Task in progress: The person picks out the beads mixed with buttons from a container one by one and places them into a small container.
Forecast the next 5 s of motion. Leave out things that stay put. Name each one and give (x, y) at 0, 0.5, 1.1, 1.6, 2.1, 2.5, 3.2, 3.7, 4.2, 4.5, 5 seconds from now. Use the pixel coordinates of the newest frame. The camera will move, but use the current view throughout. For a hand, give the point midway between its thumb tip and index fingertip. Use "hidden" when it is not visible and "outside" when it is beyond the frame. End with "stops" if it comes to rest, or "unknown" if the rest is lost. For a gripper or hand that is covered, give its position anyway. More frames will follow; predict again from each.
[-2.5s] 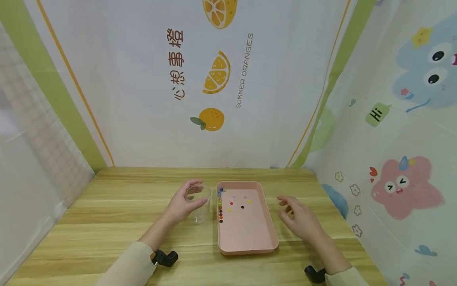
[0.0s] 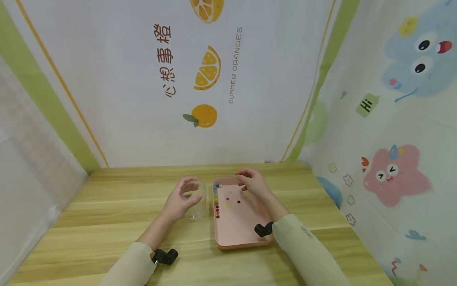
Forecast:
right hand: (233, 176) (231, 176) (225, 178) (221, 181) (218, 185) (218, 186) (215, 186) (216, 186) (219, 187) (220, 187) (222, 185)

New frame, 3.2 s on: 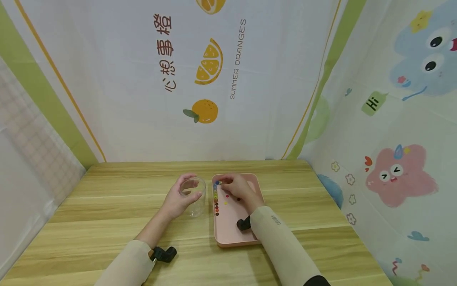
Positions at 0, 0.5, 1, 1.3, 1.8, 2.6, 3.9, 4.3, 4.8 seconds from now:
pale green bead: (221, 183) (220, 183) (223, 183) (225, 183) (226, 180) (232, 175) (233, 174) (231, 173) (225, 172)
right hand: (214, 183) (215, 183) (219, 184) (220, 184) (222, 182) (228, 175) (230, 174) (227, 174) (221, 174)

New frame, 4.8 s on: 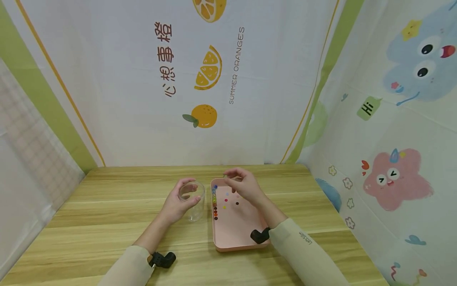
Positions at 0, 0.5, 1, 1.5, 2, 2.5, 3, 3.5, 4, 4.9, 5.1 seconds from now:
pale green bead: (224, 176) (216, 174) (208, 176) (202, 180) (197, 185) (193, 218) hidden hidden hidden hidden hidden
right hand: (220, 178) (212, 176) (204, 178) (197, 182) (193, 187) (194, 186) (206, 184) (217, 183) (222, 185) (216, 194) (216, 197)

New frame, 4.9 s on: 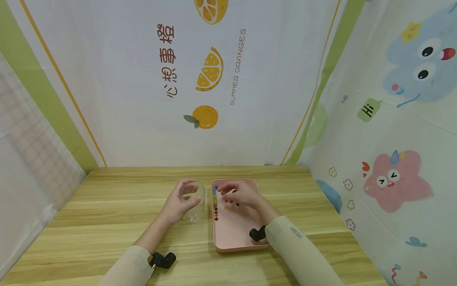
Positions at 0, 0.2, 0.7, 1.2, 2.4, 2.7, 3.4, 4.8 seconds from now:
amber bead: (216, 206) (216, 206) (216, 206) (216, 205) (216, 205) (216, 202) (221, 192) (228, 182)
right hand: (217, 195) (216, 198) (213, 204) (213, 206) (212, 206) (213, 203) (217, 193) (224, 181)

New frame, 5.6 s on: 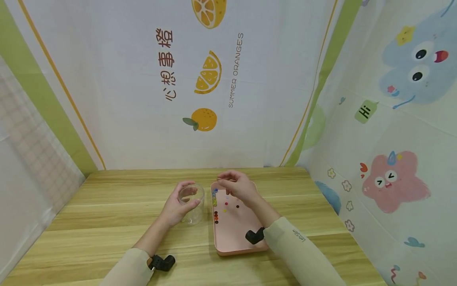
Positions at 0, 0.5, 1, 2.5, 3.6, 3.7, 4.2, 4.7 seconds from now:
amber bead: (218, 180) (211, 180) (205, 181) (194, 187) hidden hidden hidden hidden
right hand: (214, 180) (208, 181) (201, 182) (190, 186) (199, 185) (202, 184) (212, 186) (220, 186)

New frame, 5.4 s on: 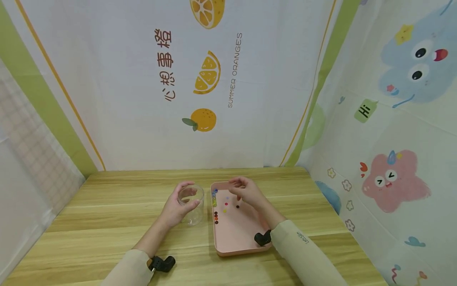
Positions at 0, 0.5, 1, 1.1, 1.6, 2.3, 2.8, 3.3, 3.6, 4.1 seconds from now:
right hand: (225, 186) (225, 186) (222, 187) (221, 188) (218, 192) (213, 204) (212, 206) stops

